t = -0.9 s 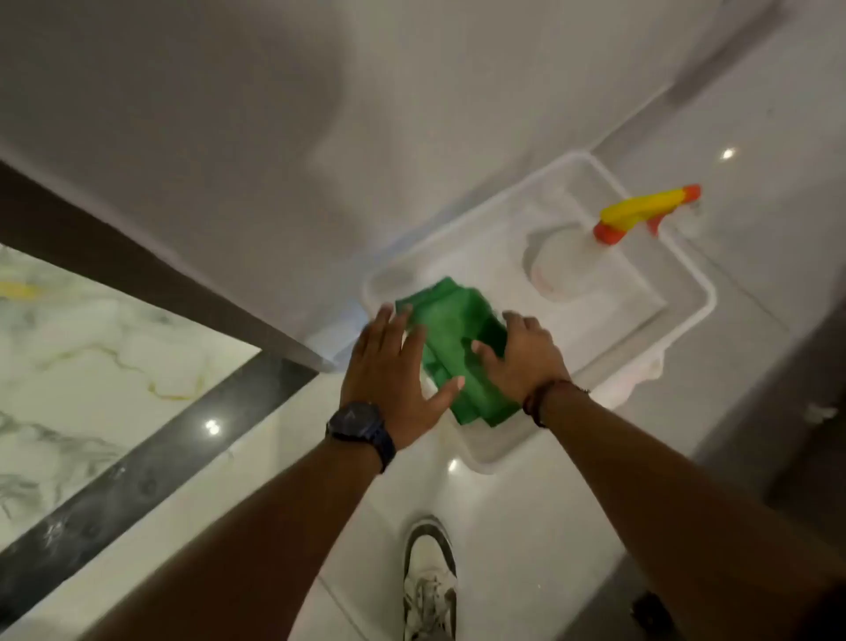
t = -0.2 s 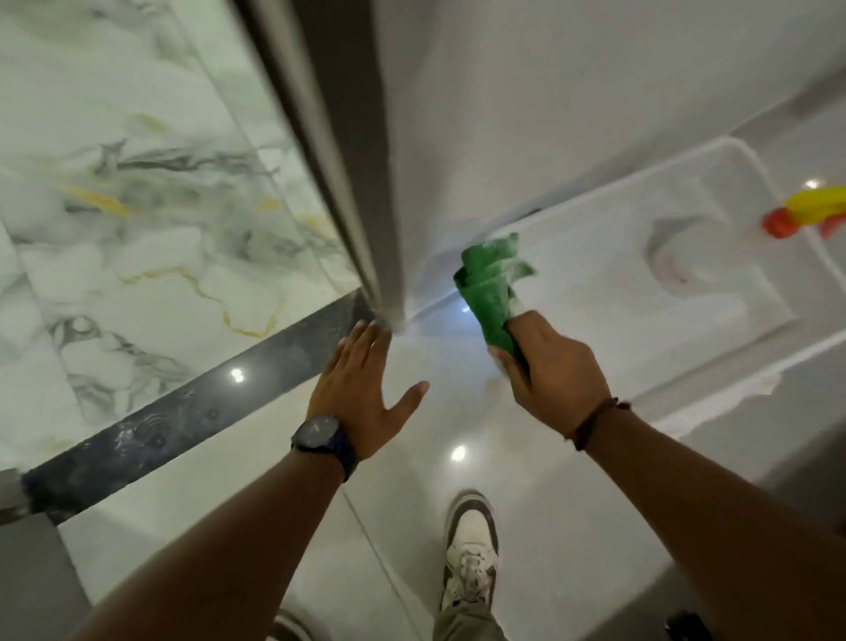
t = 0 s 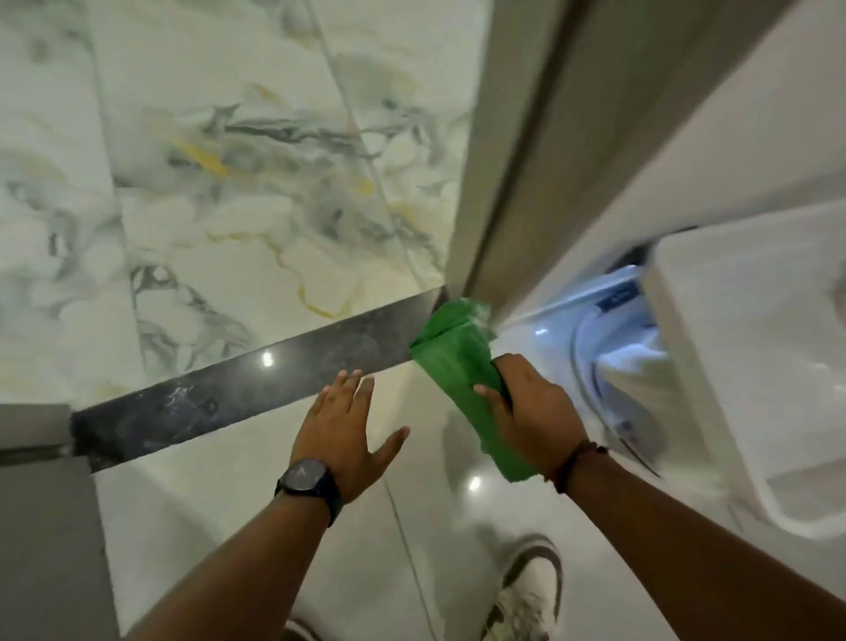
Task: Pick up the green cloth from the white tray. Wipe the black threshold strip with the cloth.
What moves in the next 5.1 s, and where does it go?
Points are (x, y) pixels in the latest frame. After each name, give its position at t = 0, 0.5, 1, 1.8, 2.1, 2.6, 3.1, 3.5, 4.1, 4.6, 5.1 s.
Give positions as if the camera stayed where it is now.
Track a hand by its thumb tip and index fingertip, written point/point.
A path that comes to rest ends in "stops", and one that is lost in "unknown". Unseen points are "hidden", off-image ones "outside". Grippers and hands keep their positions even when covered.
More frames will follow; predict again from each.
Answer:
green cloth: (473, 383) (397, 349) (367, 349) (351, 352) (348, 383) (314, 361) (298, 385) (236, 397) (230, 384) (210, 411) (154, 433)
left hand: (406, 423)/(369, 368) (335, 419)/(292, 393) (332, 421)/(294, 397) (333, 420)/(293, 395) (309, 432)/(268, 406) (270, 447)/(223, 432) (212, 453)/(161, 453) (216, 452)/(162, 452) (199, 464)/(147, 457) (176, 469)/(118, 467) (164, 480)/(119, 472)
right hand: (482, 385)/(492, 380) (395, 338)/(412, 312) (346, 347)/(343, 321) (327, 352)/(325, 324) (332, 389)/(321, 366) (290, 359)/(286, 334) (282, 388)/(271, 365) (213, 402)/(202, 378) (211, 386)/(198, 362) (195, 419)/(177, 400) (140, 447)/(116, 434)

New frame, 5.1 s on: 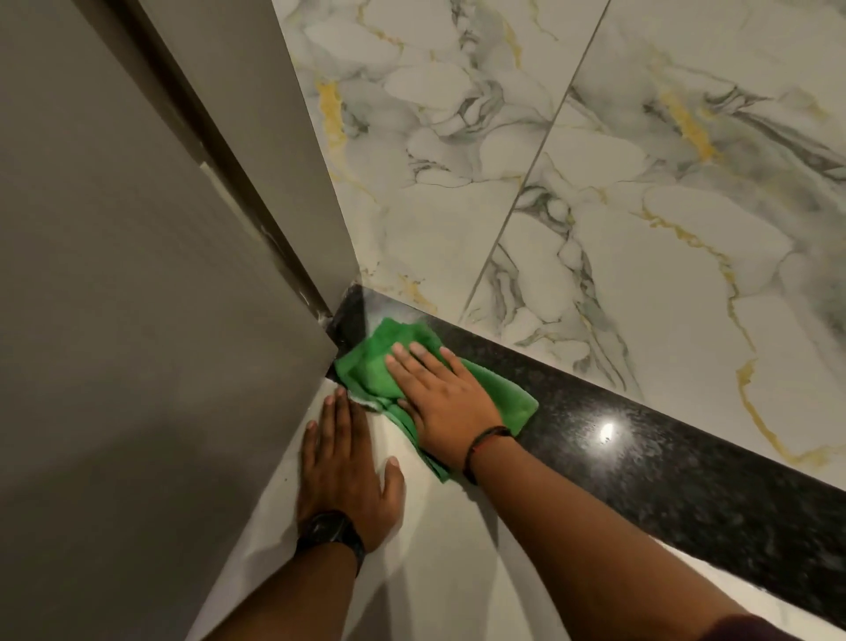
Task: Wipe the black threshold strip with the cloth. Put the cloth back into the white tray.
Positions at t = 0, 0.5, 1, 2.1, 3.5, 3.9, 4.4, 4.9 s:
green cloth: (430, 394) (419, 365) (466, 369) (688, 489) outside outside hidden hidden
left hand: (390, 467)/(349, 401) (399, 455)/(345, 393) (409, 459)/(339, 395) (642, 617)/(536, 514) outside/(753, 601) outside unknown
right hand: (402, 396)/(391, 354) (386, 356)/(388, 317) (437, 352)/(446, 313) (660, 472)/(664, 426) outside outside unknown

